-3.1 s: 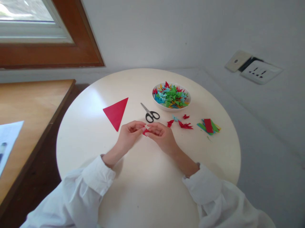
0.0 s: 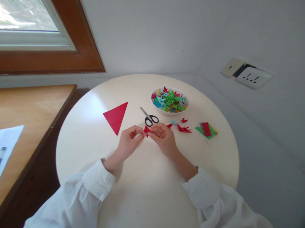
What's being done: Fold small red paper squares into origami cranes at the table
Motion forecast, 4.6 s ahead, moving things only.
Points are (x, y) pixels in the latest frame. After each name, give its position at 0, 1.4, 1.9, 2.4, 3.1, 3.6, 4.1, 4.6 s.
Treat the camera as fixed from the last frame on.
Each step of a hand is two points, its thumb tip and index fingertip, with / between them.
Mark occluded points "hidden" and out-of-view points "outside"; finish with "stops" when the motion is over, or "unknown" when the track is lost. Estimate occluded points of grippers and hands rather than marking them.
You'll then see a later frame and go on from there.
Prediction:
left hand: (146, 134)/(145, 135) (146, 134)/(147, 133) (146, 134)/(147, 133) (147, 132)/(144, 130) (150, 133)/(151, 131) (149, 131)/(147, 133) (149, 134)/(148, 135) (149, 134)/(147, 137)
right hand: (148, 134)/(152, 130) (148, 134)/(147, 132) (147, 133)/(147, 132) (148, 133)/(147, 133) (150, 134)/(151, 131) (147, 137)/(147, 135) stops

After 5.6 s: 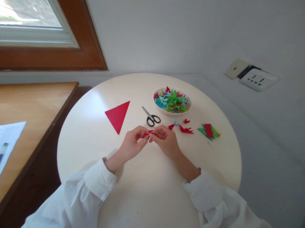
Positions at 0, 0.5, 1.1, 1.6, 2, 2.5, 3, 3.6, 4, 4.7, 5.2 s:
small folded red origami paper: (148, 134) (150, 134) (149, 131) (142, 141) (140, 143) (133, 145) (133, 144) (139, 151) (141, 153) (143, 149) (143, 149)
left hand: (147, 137)/(149, 137) (150, 136)/(147, 134) (152, 134)/(152, 133) (147, 144)/(146, 145) (143, 147)/(144, 147) (135, 145)/(135, 141) (134, 147)/(133, 143) (141, 157)/(147, 157) (146, 156)/(140, 154) (145, 152)/(144, 147) (148, 155)/(146, 154)
right hand: (148, 135)/(153, 134) (150, 135)/(155, 127) (150, 133)/(157, 128) (147, 141)/(144, 140) (146, 144)/(143, 142) (141, 158)/(132, 145) (140, 159)/(131, 148) (143, 154)/(144, 150) (143, 156)/(145, 155) (145, 151)/(146, 152) (146, 149)/(146, 148)

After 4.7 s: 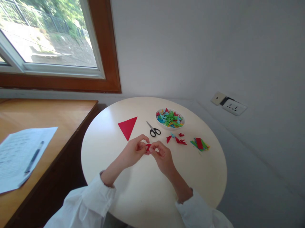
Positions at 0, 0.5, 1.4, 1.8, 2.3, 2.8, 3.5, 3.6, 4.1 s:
left hand: (150, 148)/(149, 145) (152, 148)/(150, 148) (151, 147)/(150, 146) (152, 147)/(150, 147) (153, 147)/(149, 147) (154, 146)/(147, 143) (149, 150)/(149, 155) (150, 150)/(149, 155) (150, 147)/(149, 147)
right hand: (149, 148)/(150, 150) (151, 147)/(151, 146) (151, 146)/(151, 147) (151, 146)/(152, 148) (151, 146)/(158, 145) (151, 144)/(151, 144) (151, 147)/(152, 148) (151, 148)/(152, 148) (152, 151)/(150, 151)

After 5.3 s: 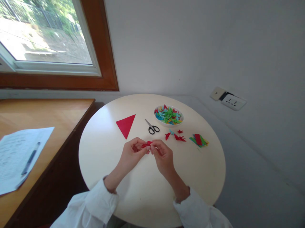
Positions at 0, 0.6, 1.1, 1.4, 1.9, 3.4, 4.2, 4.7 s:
left hand: (151, 146)/(147, 146) (151, 146)/(147, 146) (150, 147)/(147, 147) (149, 147)/(146, 147) (145, 149)/(144, 147) (148, 145)/(146, 145) (151, 149)/(150, 150) (152, 149)/(151, 152)

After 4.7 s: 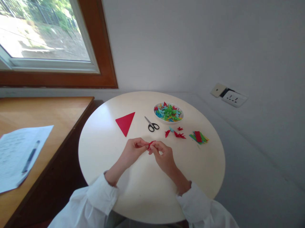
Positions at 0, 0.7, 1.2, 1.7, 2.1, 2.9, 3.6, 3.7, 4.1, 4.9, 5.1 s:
small folded red origami paper: (150, 145) (150, 144) (153, 149) (153, 136) (154, 139) (152, 132) stops
left hand: (152, 146)/(151, 149) (152, 146)/(149, 147) (155, 150)/(151, 150) (157, 138)/(153, 137) (157, 139)/(156, 142) (153, 131)/(154, 138) (153, 133)/(151, 131) (153, 132)/(150, 132) (153, 131)/(152, 133) (152, 133)/(152, 133) (150, 133)/(152, 133)
right hand: (151, 146)/(150, 147) (152, 144)/(157, 145) (152, 142)/(158, 152) (153, 131)/(157, 140) (152, 132)/(157, 141) (153, 132)/(155, 134) (151, 134)/(152, 135) (151, 134)/(152, 134) (152, 134)/(152, 133) stops

